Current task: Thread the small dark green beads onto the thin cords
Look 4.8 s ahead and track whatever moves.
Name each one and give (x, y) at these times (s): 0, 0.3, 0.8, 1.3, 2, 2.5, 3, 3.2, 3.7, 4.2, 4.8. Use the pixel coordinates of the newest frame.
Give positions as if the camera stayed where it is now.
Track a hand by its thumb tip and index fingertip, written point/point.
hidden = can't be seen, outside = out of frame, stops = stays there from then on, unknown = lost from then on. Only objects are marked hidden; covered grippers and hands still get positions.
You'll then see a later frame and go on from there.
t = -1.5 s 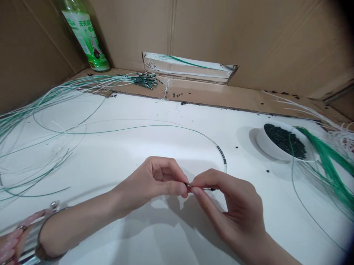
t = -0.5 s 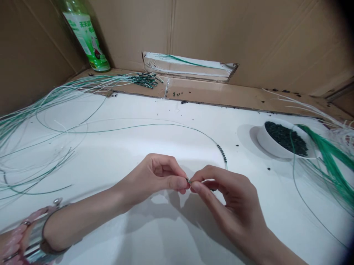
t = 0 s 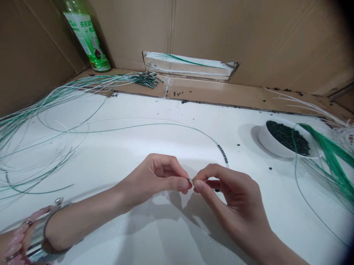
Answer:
left hand: (190, 185)/(186, 185) (190, 184)/(186, 184) (193, 186)/(187, 186) (193, 184)/(193, 182) (188, 180)/(188, 183) (185, 183)/(189, 186) (184, 183)/(188, 187) (183, 184)/(188, 188) (185, 185)/(190, 190) (185, 181)/(189, 184) (182, 174)/(181, 185)
right hand: (195, 185)/(195, 194) (195, 186)/(195, 194) (195, 185)/(194, 193) (192, 179)/(196, 192) (199, 185)/(197, 186) (199, 185)/(195, 188) (199, 185)/(196, 189) (200, 185)/(192, 188) (194, 187)/(197, 187) (197, 184)/(192, 183) (191, 180)/(188, 174)

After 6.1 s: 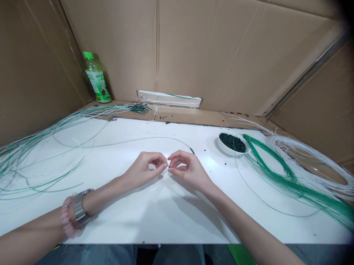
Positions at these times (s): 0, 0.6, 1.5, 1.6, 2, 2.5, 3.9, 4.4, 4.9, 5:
green and white cord pair with dark beads: (192, 150) (195, 149) (191, 145) (190, 145) (189, 148) (184, 148) stops
left hand: (166, 164)/(166, 169) (171, 138)/(172, 145) (190, 143)/(187, 144) (181, 148)/(178, 148) (169, 158)/(169, 158) (169, 162)/(169, 163) (169, 166)/(169, 166) (170, 166)/(171, 165) (168, 162)/(168, 163) (167, 162)/(167, 163)
right hand: (171, 170)/(169, 163) (173, 164)/(172, 166) (181, 155)/(181, 159) (180, 155)/(179, 158) (175, 162)/(173, 164) (172, 164)/(170, 167) (170, 168)/(169, 171) (170, 165)/(170, 170) (171, 164)/(169, 166) (171, 164)/(169, 166)

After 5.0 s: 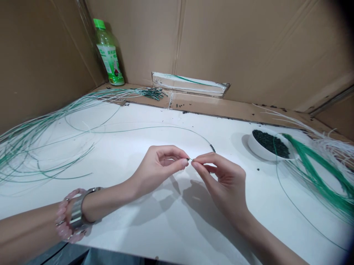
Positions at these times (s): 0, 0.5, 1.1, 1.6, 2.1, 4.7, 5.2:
green and white cord pair with dark beads: (212, 148) (211, 147) (211, 147) (212, 147) (214, 149) hidden (222, 146)
left hand: (189, 162)/(190, 163) (190, 164)/(189, 164) (190, 164)/(190, 166) (189, 164)/(189, 166) (187, 161)/(186, 168) (260, 164)/(264, 171) (190, 144)/(187, 143)

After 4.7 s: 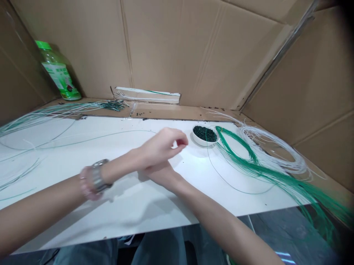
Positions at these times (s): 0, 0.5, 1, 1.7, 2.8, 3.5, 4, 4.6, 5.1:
green and white cord pair with dark beads: hidden (160, 140) (152, 138) stops
left hand: (183, 147)/(186, 151) (134, 142)/(135, 143) (137, 154)/(137, 153) (137, 157)/(137, 155) stops

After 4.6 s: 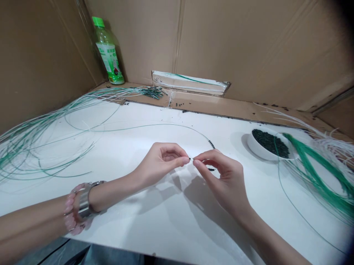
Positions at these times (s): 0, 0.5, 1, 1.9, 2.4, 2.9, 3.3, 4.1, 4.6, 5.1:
green and white cord pair with dark beads: (211, 144) (211, 144) (210, 146) (212, 143) (220, 146) (204, 164) (216, 144) (201, 154) (200, 152) (198, 147)
left hand: (192, 161)/(187, 163) (192, 162)/(189, 162) (191, 159)/(189, 162) (189, 162)/(189, 167) (187, 162)/(186, 169) (179, 151)/(176, 158) (181, 148)/(185, 150) (181, 161)/(171, 165) (181, 156)/(182, 165) (180, 153)/(164, 157)
right hand: (196, 162)/(194, 166) (195, 163)/(193, 166) (199, 164)/(196, 169) (195, 165)/(192, 168) (190, 165)/(191, 168) (200, 166)/(199, 166) (200, 164)/(197, 167) (282, 126)/(273, 123) (272, 126)/(262, 122) (266, 127)/(256, 123)

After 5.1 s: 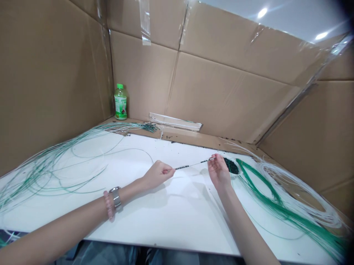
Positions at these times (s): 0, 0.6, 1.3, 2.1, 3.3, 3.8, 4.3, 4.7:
left hand: (171, 171)/(161, 174) (169, 171)/(161, 172) (169, 173)/(162, 173) (173, 168)/(174, 175) (176, 170)/(173, 181) (177, 168)/(175, 179) (175, 170)/(173, 179) (174, 173)/(166, 178)
right hand: (220, 154)/(215, 152) (213, 155)/(209, 154) (205, 157)/(203, 159) (200, 158)/(199, 160) (182, 172)/(183, 170) (187, 168)/(186, 164) (190, 164)/(188, 161) (182, 171)/(181, 169)

